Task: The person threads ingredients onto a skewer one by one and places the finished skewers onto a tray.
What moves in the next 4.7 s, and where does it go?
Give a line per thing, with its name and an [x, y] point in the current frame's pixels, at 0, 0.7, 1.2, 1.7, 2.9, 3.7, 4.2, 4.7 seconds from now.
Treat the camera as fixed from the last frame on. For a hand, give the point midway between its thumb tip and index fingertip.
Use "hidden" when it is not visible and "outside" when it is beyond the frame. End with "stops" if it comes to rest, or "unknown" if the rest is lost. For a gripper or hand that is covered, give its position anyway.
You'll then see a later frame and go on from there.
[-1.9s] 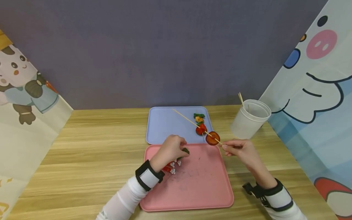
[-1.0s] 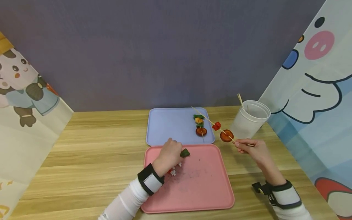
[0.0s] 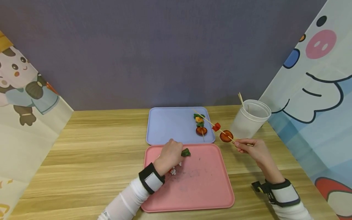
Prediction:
wooden skewer with mushroom and red pepper: [217, 127] [217, 127] [217, 127] [213, 126] [202, 123] [196, 124] [197, 126] [197, 127]
round orange food piece: hidden hidden hidden [174, 144] [167, 116] [156, 108] [153, 106] [152, 106]
left hand: [182, 158] [179, 152] [174, 152] [176, 146] [167, 116] [154, 107] [151, 105] [150, 104]
right hand: [239, 143] [239, 143] [239, 142] [236, 142] [225, 138] [223, 140] [225, 142] [225, 143]

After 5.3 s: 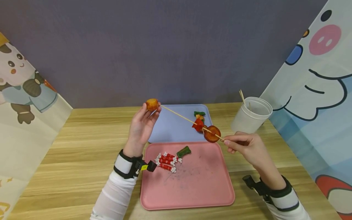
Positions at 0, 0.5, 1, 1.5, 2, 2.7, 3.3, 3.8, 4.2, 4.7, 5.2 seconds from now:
round orange food piece: [152, 105] [152, 103] [150, 103] [151, 102] [151, 101] [154, 104] [159, 106] [166, 110] [172, 114] [181, 120] [185, 123]
left hand: [150, 102] [149, 101] [147, 101] [148, 100] [149, 102] [152, 104] [156, 107] [164, 111] [172, 116] [180, 120] [185, 124]

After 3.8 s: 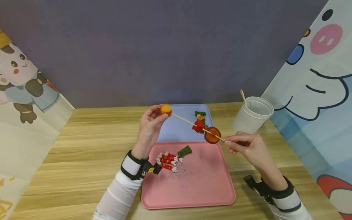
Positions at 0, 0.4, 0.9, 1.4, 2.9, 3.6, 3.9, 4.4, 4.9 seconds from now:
wooden skewer with mushroom and red pepper: [198, 126] [198, 127] [197, 128] [195, 128] [214, 122] [220, 121] stops
round orange food piece: [166, 109] [172, 113] [181, 119] [185, 122] [207, 117] [213, 116] stops
green pepper piece: [185, 152] [185, 152] [185, 152] [185, 152] [185, 152] [186, 150] [186, 151] [185, 147] [183, 138]
left hand: [165, 111] [172, 115] [181, 120] [185, 123] [187, 149] [184, 159] [183, 158] [181, 153] [181, 141]
right hand: [227, 142] [227, 142] [226, 143] [223, 144] [237, 139] [244, 137] stops

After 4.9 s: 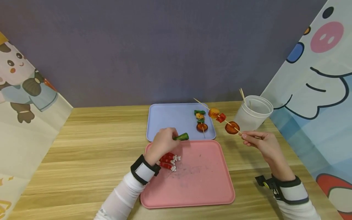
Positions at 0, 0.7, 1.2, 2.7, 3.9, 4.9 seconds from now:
wooden skewer with mushroom and red pepper: [221, 118] [215, 121] [207, 125] [201, 129] [201, 129] [198, 130]
round orange food piece: [214, 113] [206, 115] [199, 120] [192, 125] [192, 125] [189, 125]
green pepper piece: [182, 137] [172, 116] [166, 111] [164, 108] [165, 109] [167, 109]
left hand: [180, 140] [172, 120] [166, 113] [164, 113] [165, 113] [167, 114]
right hand: [245, 134] [239, 139] [234, 142] [228, 146] [228, 146] [223, 148]

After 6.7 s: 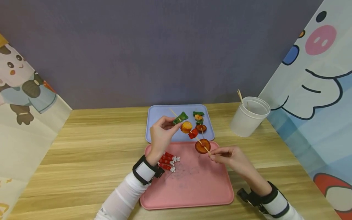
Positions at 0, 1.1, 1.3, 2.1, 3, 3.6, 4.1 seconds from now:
wooden skewer with mushroom and red pepper: [193, 134] [192, 122] [191, 121] [189, 121] stops
round orange food piece: [186, 127] [189, 117] stops
green pepper piece: [180, 119] [188, 111] stops
left hand: [180, 123] [147, 122] [138, 123] [133, 123] [134, 123] [135, 124] [142, 124]
right hand: [212, 157] [198, 140] [197, 138] [193, 138] [191, 141] [192, 140] [218, 119]

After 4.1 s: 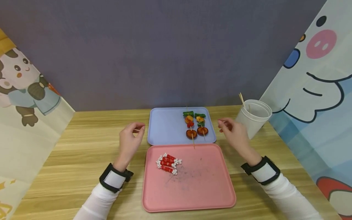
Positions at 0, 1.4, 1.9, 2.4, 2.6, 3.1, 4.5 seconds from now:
bare wooden skewer: hidden [248, 107] [249, 106] [253, 105] [254, 105] [258, 110] [216, 123]
left hand: [144, 126] [159, 125] [160, 125] [161, 119] [162, 117] [170, 117] [200, 126]
right hand: [220, 122] [251, 105] [254, 105] [258, 103] [260, 104] [265, 106] [238, 119]

